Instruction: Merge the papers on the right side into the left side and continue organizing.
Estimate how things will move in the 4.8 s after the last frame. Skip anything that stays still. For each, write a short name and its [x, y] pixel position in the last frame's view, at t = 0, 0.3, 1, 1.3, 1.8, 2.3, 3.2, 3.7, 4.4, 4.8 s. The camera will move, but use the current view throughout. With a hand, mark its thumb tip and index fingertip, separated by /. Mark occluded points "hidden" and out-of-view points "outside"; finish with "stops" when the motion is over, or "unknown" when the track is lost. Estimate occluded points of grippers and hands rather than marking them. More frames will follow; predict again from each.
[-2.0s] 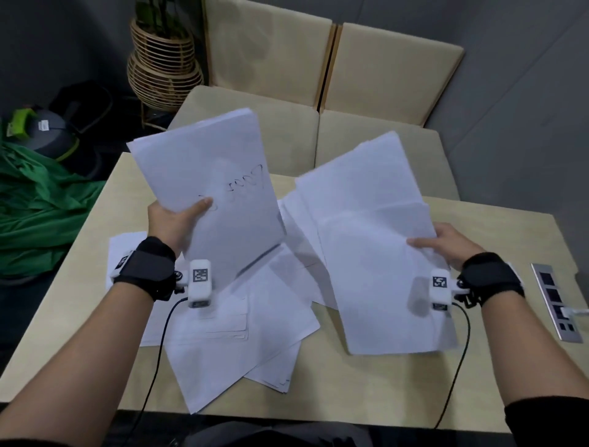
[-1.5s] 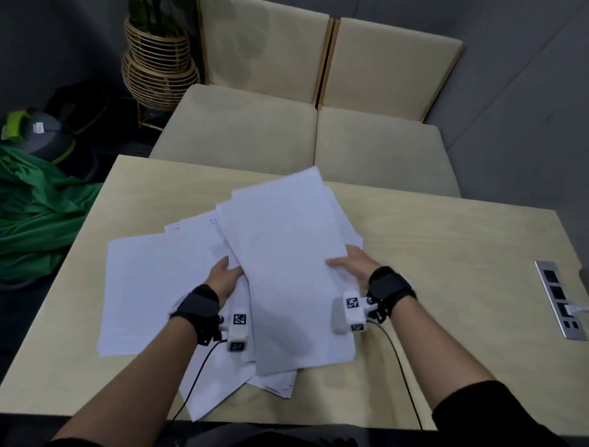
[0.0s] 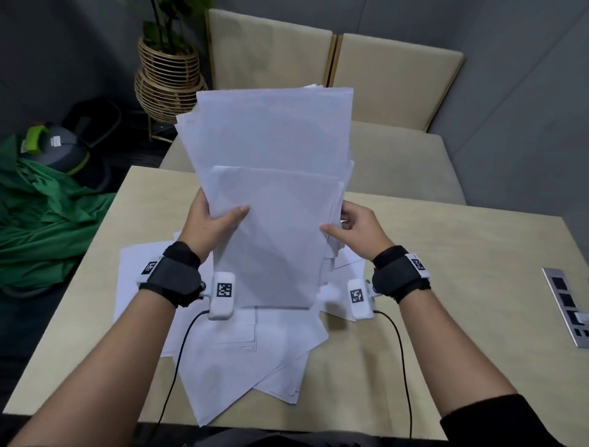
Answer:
thick stack of white papers: [274, 198] [268, 182] [269, 171] [271, 188] [275, 219] [276, 223] [229, 173] [193, 175] [160, 157] [204, 190]
white paper sheet: [184, 300] [184, 300] [184, 300] [184, 300] [184, 300] [184, 300] [184, 300] [184, 300] [203, 286] [266, 294]
left hand: [245, 206]/[232, 184] [241, 198]/[226, 182] [238, 197]/[232, 187] [242, 198]/[238, 188] [258, 207]/[236, 184] [257, 221]/[243, 199] [207, 194]/[205, 199] [175, 200]/[175, 205] [150, 188]/[148, 187] [188, 207]/[187, 204]
right hand: [325, 226]/[323, 208] [321, 216]/[324, 204] [315, 231]/[320, 222] [307, 239]/[311, 223] [298, 230]/[309, 217] [298, 231]/[309, 216] [269, 267]/[283, 261] [229, 293]/[248, 255] [282, 281]/[281, 272] [327, 241]/[327, 241]

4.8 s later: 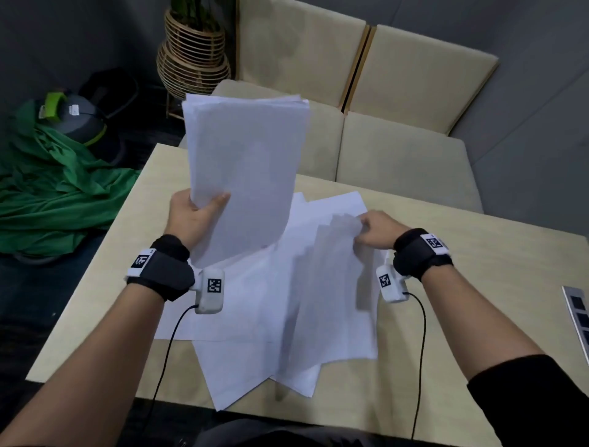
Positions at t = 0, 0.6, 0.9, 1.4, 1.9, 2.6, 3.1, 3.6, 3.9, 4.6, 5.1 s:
thick stack of white papers: [243, 177] [275, 283] [283, 282] [286, 283] [289, 283] [285, 282] [289, 254] [301, 232] [301, 224] [302, 227] [303, 229]
white paper sheet: [333, 295] [318, 283] [314, 279] hidden hidden hidden hidden hidden hidden hidden hidden
left hand: [226, 193]/[225, 190] [249, 258]/[248, 265] [261, 266]/[252, 264] [267, 274]/[257, 261] [272, 269]/[258, 259] [268, 265]/[260, 258] [270, 255]/[264, 240] [278, 238]/[269, 217] [283, 237]/[267, 211] [281, 239]/[270, 219] [280, 232]/[267, 214]
right hand: [357, 240]/[357, 240] [323, 233]/[320, 206] [344, 283]/[357, 273] [343, 266]/[358, 253] [335, 267]/[350, 262] [313, 257]/[338, 252] [326, 243]/[325, 241] [331, 228]/[336, 215] [370, 205]/[357, 209] [390, 206]/[367, 216] [388, 211]/[361, 217]

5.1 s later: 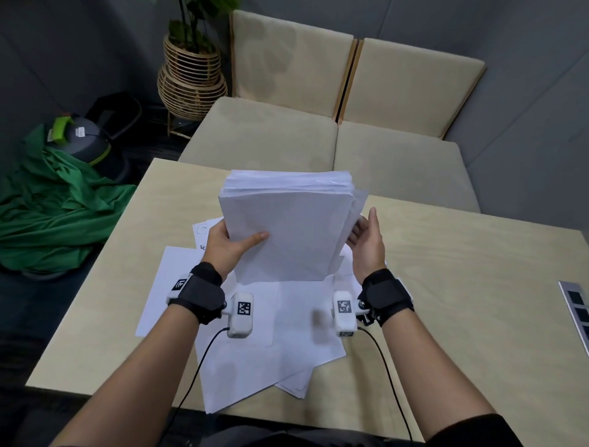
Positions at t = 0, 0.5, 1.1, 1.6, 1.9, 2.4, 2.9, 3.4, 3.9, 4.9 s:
thick stack of white papers: [287, 230] [284, 231] [282, 229] [287, 226] [288, 227] [268, 206] [216, 208] [214, 200] [205, 194] [228, 237]
white paper sheet: [210, 297] [210, 297] [210, 297] [210, 297] [210, 297] [210, 297] [210, 297] [218, 296] [244, 288] [269, 276]
left hand: [265, 234]/[253, 217] [263, 232]/[253, 218] [267, 235]/[255, 218] [274, 228]/[258, 212] [266, 220]/[253, 204] [247, 215]/[246, 208] [194, 200]/[186, 213] [196, 199]/[195, 200] [187, 195]/[185, 196] [229, 238]/[236, 246]
right hand: [368, 210]/[343, 216] [341, 227]/[342, 227] [344, 210]/[335, 212] [307, 229]/[320, 214] [311, 228]/[322, 213] [300, 212]/[305, 203] [252, 287]/[259, 258] [255, 288]/[266, 258] [276, 271]/[283, 249] [250, 229]/[249, 222]

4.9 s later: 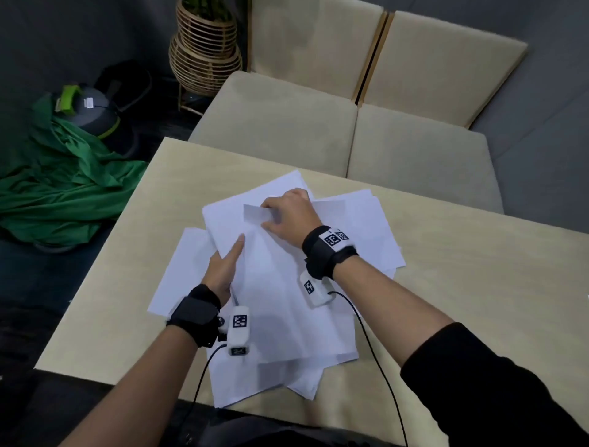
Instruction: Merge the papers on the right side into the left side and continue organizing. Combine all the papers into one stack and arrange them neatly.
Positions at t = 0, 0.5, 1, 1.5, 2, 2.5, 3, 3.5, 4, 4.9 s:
thick stack of white papers: [241, 230] [255, 239] [199, 156] [201, 166] [254, 258] [254, 270] [229, 219] [214, 186] [202, 186] [275, 280]
white paper sheet: [290, 286] [261, 245] [207, 168] [203, 175] hidden hidden hidden hidden hidden hidden
white sheet with pink numbers: [189, 272] [189, 272] [189, 272] [295, 248] [351, 183] [248, 261] hidden hidden hidden hidden
white paper sheet: [262, 371] [262, 371] [262, 371] [262, 371] [262, 371] [262, 371] [262, 371] [248, 340] [273, 319] [301, 276]
left hand: [243, 232]/[250, 239] [244, 227]/[235, 217] [195, 165]/[190, 160] [197, 169]/[187, 159] [231, 249]/[227, 242] [239, 266]/[229, 262] [221, 222]/[212, 208] [209, 201]/[195, 187] [199, 203]/[180, 185] [230, 259]/[241, 266]
right hand: [266, 223]/[265, 215] [299, 201]/[303, 189] [278, 278]/[286, 249] [342, 254]/[338, 249] [374, 231]/[373, 220] [298, 274]/[303, 269] [311, 295]/[313, 260] [307, 282]/[292, 264] [341, 261]/[329, 258] [345, 278]/[343, 264]

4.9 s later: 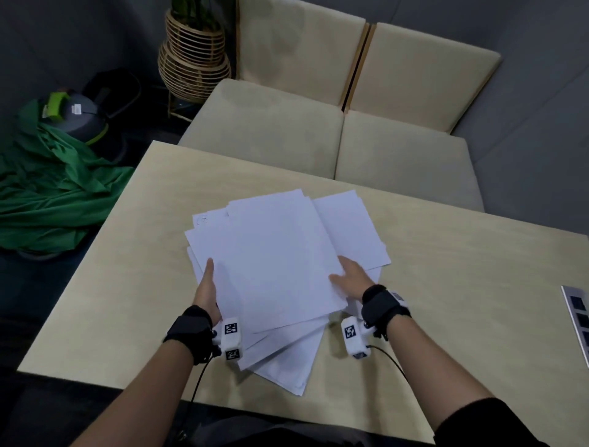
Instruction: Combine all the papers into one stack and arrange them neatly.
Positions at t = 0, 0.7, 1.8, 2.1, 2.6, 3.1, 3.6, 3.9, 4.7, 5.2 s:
thick stack of white papers: [262, 277] [264, 261] [330, 232] [332, 224] [330, 231] [328, 229] [329, 228] [311, 204] [247, 243] [249, 242]
pair of blank white sheets: [352, 230] [352, 230] hidden hidden hidden hidden hidden hidden [324, 244] [330, 255]
left hand: [217, 257]/[228, 265] [250, 257]/[242, 246] [308, 230]/[296, 209] [312, 225]/[297, 202] [310, 241]/[301, 221] [311, 234]/[303, 213] [309, 230]/[303, 216] [292, 210]/[286, 203] [226, 234]/[217, 227] [230, 234]/[222, 229]
right hand: [330, 274]/[328, 261] [311, 256]/[326, 241] [362, 261]/[377, 246] [361, 252]/[371, 237] [355, 255]/[363, 236] [332, 232]/[335, 185] [357, 247]/[368, 222] [343, 222]/[345, 215] [328, 251]/[298, 206] [320, 245]/[308, 207]

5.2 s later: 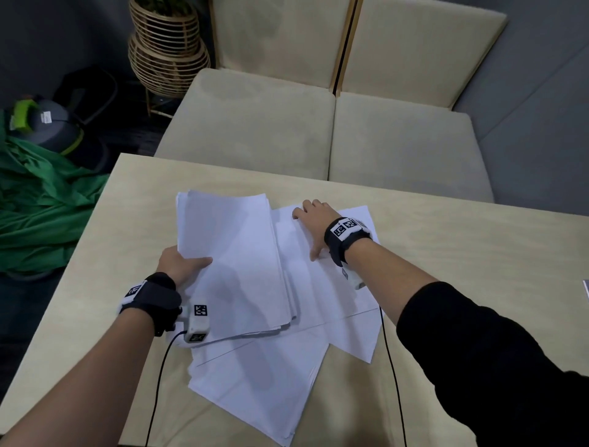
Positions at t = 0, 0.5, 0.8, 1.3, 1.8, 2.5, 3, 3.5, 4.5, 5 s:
thick stack of white papers: [235, 265] [223, 260] [218, 265] [253, 298] [273, 292] [248, 265] [240, 266] [245, 274] [266, 289] [265, 281]
pair of blank white sheets: [327, 267] [333, 279] [359, 269] [329, 246] [276, 282] hidden hidden hidden hidden hidden
white sheets with black handwriting: [354, 334] [354, 334] [354, 334] [354, 334] [354, 334] [348, 320] [350, 320] [427, 225] [265, 297] [261, 287]
white sheet with pink handwriting: hidden hidden hidden hidden [323, 255] [323, 255] [323, 255] [323, 255] [330, 272] [335, 271]
left hand: [211, 259]/[202, 252] [204, 258]/[195, 247] [202, 264]/[190, 252] [243, 277]/[237, 270] [256, 285]/[251, 278] [229, 259]/[224, 250] [219, 259]/[212, 248] [229, 270]/[231, 256] [245, 279]/[241, 266] [243, 270]/[239, 258]
right hand: [314, 260]/[298, 217] [351, 251]/[348, 249] [394, 241]/[381, 234] [379, 238]/[375, 223] [305, 270]/[310, 260] [345, 284]/[358, 259] [376, 285]/[371, 285] [428, 234]/[428, 220] [333, 263]/[341, 238] [345, 267]/[354, 250]

